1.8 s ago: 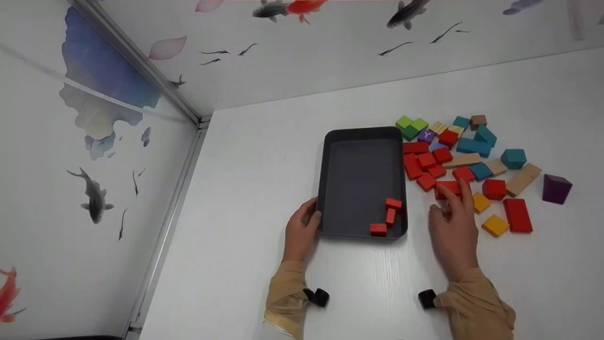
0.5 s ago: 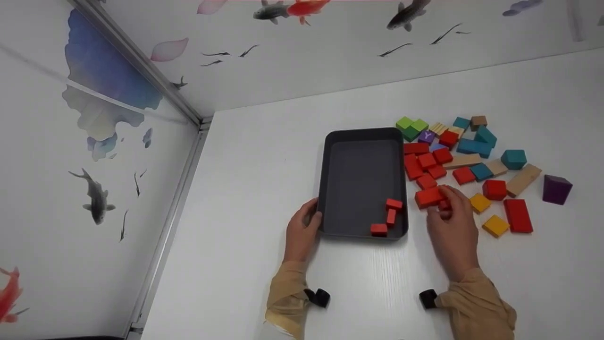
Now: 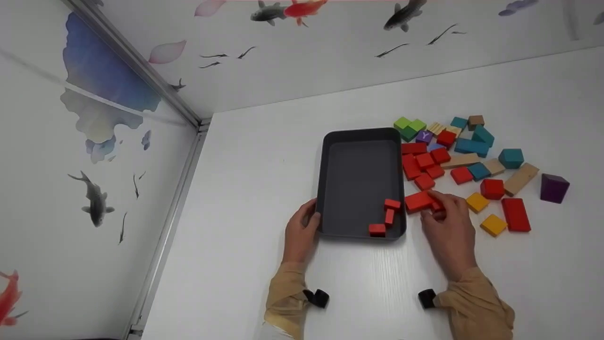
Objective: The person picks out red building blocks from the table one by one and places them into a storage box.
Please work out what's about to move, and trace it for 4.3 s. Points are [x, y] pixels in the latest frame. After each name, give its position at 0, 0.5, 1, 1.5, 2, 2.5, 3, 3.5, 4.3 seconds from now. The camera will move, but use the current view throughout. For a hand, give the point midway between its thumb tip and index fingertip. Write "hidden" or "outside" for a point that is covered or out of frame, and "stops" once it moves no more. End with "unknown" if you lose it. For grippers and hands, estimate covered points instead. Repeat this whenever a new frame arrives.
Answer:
thick red rectangular block: [419, 201] [418, 203] [419, 203] [419, 199] [423, 192] [412, 196] [411, 196] [402, 201] [395, 209]
right hand: [428, 201] [430, 202] [431, 206] [432, 204] [436, 199] [424, 201] [422, 200] [416, 204] [404, 215]

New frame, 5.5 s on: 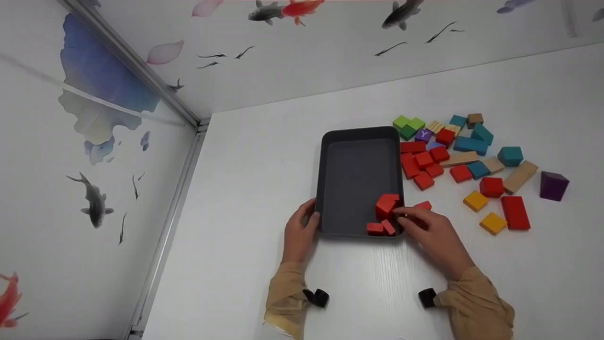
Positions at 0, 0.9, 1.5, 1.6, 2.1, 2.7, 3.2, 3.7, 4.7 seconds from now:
small red rectangular block: [423, 207] [423, 207] [423, 207] [423, 207] [422, 207] [419, 212] [421, 210] [421, 203] [405, 210]
right hand: [400, 216] [402, 213] [428, 199] [429, 198] [421, 202] [416, 210] [421, 210] [421, 202] [408, 209]

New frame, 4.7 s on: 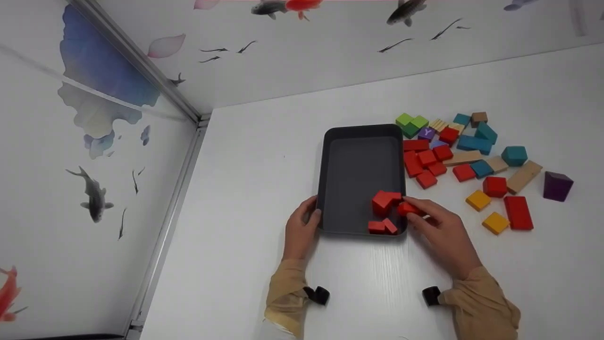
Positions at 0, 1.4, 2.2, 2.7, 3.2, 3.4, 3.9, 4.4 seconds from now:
small red rectangular block: [408, 209] [398, 215] stops
right hand: [410, 208] [399, 216] [398, 217] [398, 216] [407, 206] [411, 203] [416, 200] [420, 194]

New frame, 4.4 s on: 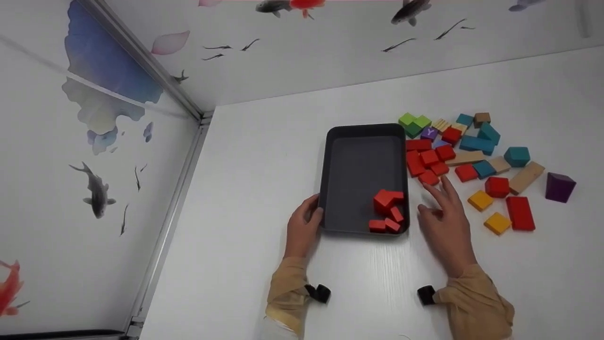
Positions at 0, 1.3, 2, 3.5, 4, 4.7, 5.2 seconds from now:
red square block: [428, 178] [426, 179] [430, 176] [420, 201] [418, 197] [409, 191] [405, 190]
right hand: [423, 193] [419, 193] [417, 194] [415, 201] [417, 196] [411, 196] [408, 196]

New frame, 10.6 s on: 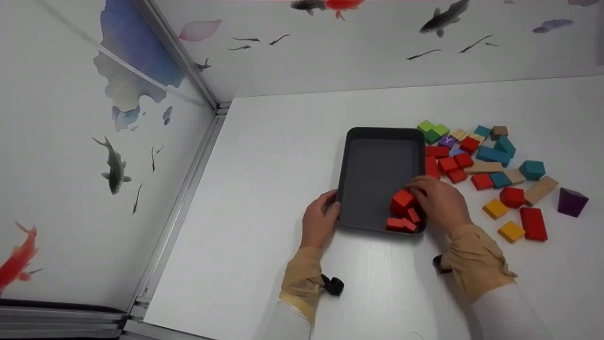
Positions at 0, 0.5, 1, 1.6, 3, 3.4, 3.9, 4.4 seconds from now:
long flat red block: [533, 224] [533, 224] [533, 224] hidden [533, 220] [535, 220] [538, 223] [510, 214]
right hand: [413, 191] [410, 195] [424, 194] [493, 203] [529, 221] [529, 221] [537, 218] unknown

